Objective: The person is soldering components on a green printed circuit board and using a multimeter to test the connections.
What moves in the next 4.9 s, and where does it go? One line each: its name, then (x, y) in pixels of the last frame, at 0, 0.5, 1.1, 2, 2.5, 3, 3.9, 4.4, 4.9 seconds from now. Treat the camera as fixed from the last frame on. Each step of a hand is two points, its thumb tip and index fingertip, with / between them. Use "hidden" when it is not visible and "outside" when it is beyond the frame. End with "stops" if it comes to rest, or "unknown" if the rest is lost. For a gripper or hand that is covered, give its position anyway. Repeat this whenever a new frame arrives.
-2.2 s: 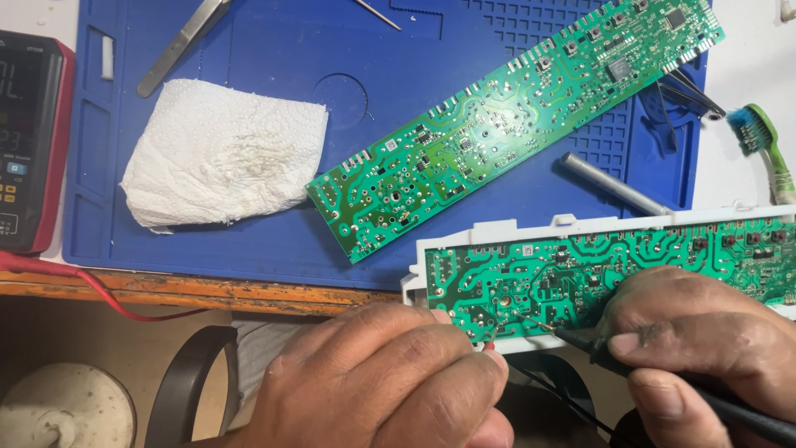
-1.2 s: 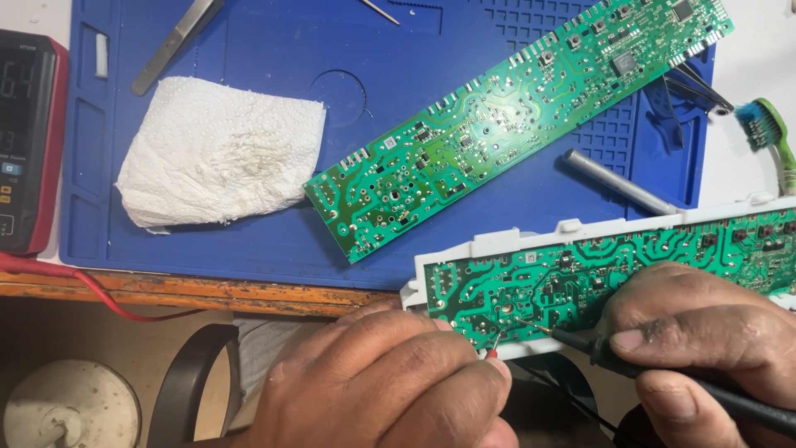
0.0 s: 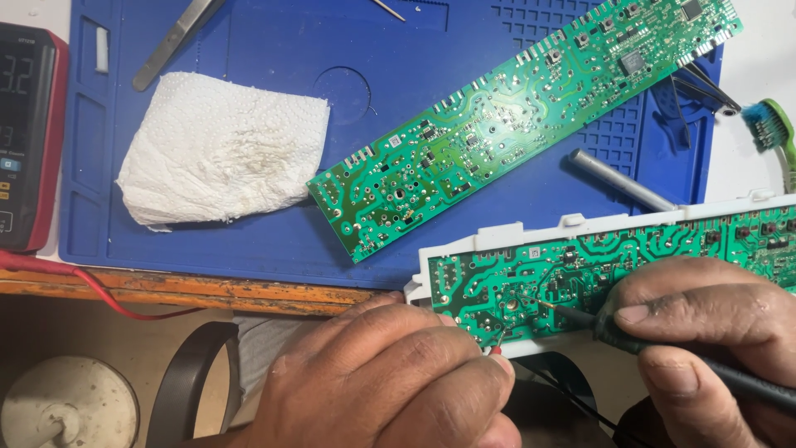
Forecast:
green circuit board in white plastic housing: (617, 271) (640, 275) outside hidden hidden hidden hidden hidden hidden
red multimeter probe: (496, 352) (495, 359) (389, 430) (295, 266) (342, 223) (338, 227) (334, 227) (326, 224) (325, 223)
black multimeter probe: (665, 351) (758, 295) outside (661, 289) (551, 282) (516, 318) (498, 317) (487, 321) (470, 315)
left hand: (508, 382)/(498, 376) (511, 387)/(495, 382) outside/(392, 426) (359, 277)/(325, 233) (392, 254)/(345, 193) (383, 249)/(347, 201) (373, 244)/(343, 198) (363, 248)/(326, 191) (355, 246)/(330, 195)
right hand: (665, 357)/(638, 319) (714, 366)/(690, 307) outside unknown

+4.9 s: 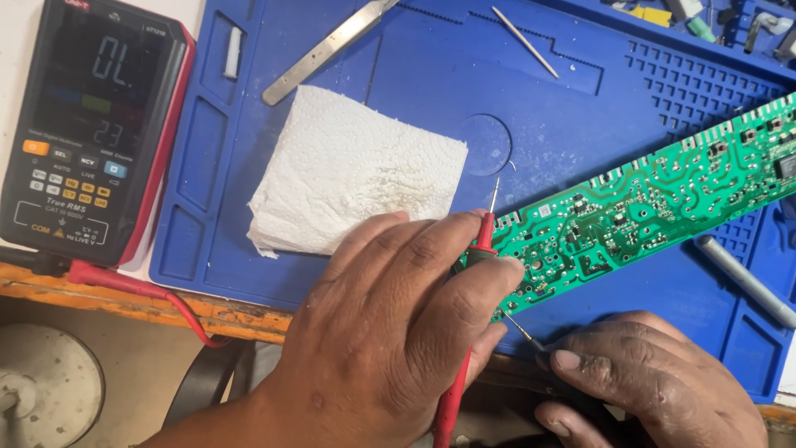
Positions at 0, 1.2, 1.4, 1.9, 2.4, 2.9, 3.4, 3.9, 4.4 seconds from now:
black multimeter probe: (576, 387) (579, 379) (582, 376) (619, 391) (606, 388) (610, 385) (604, 385) stops
right hand: (544, 411)/(569, 355) (549, 410)/(569, 342) (550, 405)/(569, 338) (603, 404)/(611, 349) (579, 395)/(595, 346) (580, 393)/(597, 345) (577, 391)/(593, 347) (581, 392)/(594, 341) (589, 397)/(592, 340)

